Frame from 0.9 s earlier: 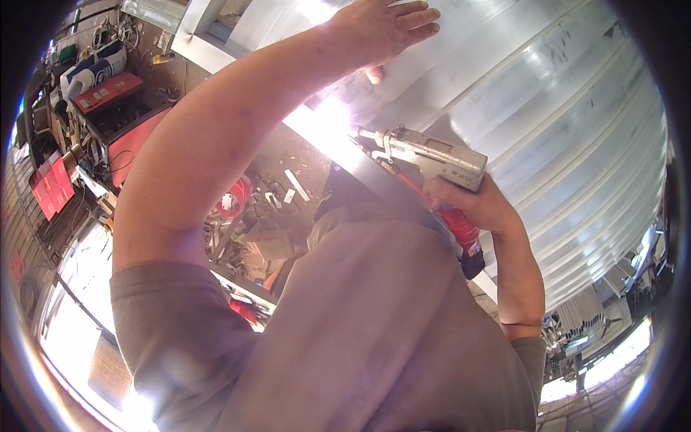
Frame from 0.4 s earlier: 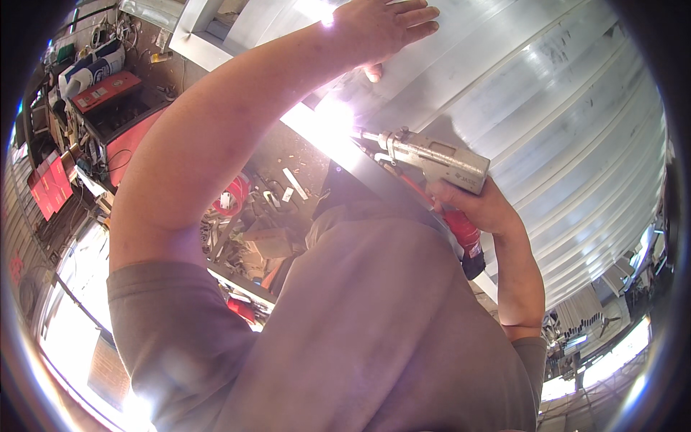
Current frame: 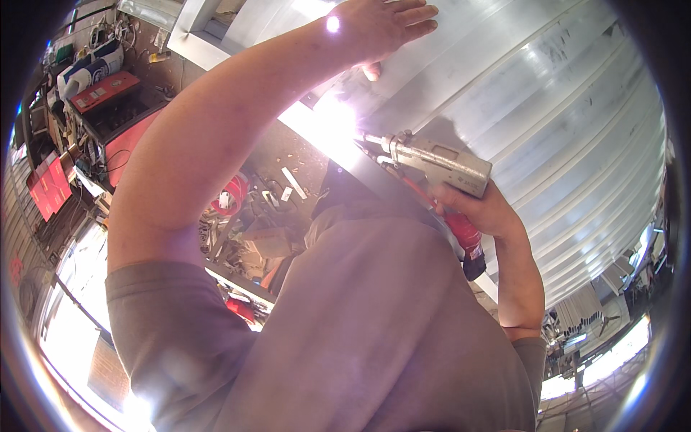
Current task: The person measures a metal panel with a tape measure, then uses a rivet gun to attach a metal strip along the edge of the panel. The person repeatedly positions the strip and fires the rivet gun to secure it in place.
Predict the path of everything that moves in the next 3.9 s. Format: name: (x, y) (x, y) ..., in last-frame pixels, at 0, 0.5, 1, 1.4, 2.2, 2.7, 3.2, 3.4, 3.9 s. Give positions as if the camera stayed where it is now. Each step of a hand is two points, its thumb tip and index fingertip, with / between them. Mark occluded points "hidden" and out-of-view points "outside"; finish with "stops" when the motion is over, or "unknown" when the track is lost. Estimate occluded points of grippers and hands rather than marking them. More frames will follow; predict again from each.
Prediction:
silver handheld laser welding gun: (437, 162) (442, 168) (445, 172) (451, 179) (458, 185) (450, 186) (450, 177) (457, 156) (382, 75)
right hand: (437, 192)/(432, 162) (441, 196)/(434, 171) (442, 200)/(440, 182) (453, 210)/(443, 181) (443, 224)/(447, 198) (433, 220)/(440, 198) (430, 212)/(434, 194) (452, 200)/(445, 181) (370, 101)/(376, 85)

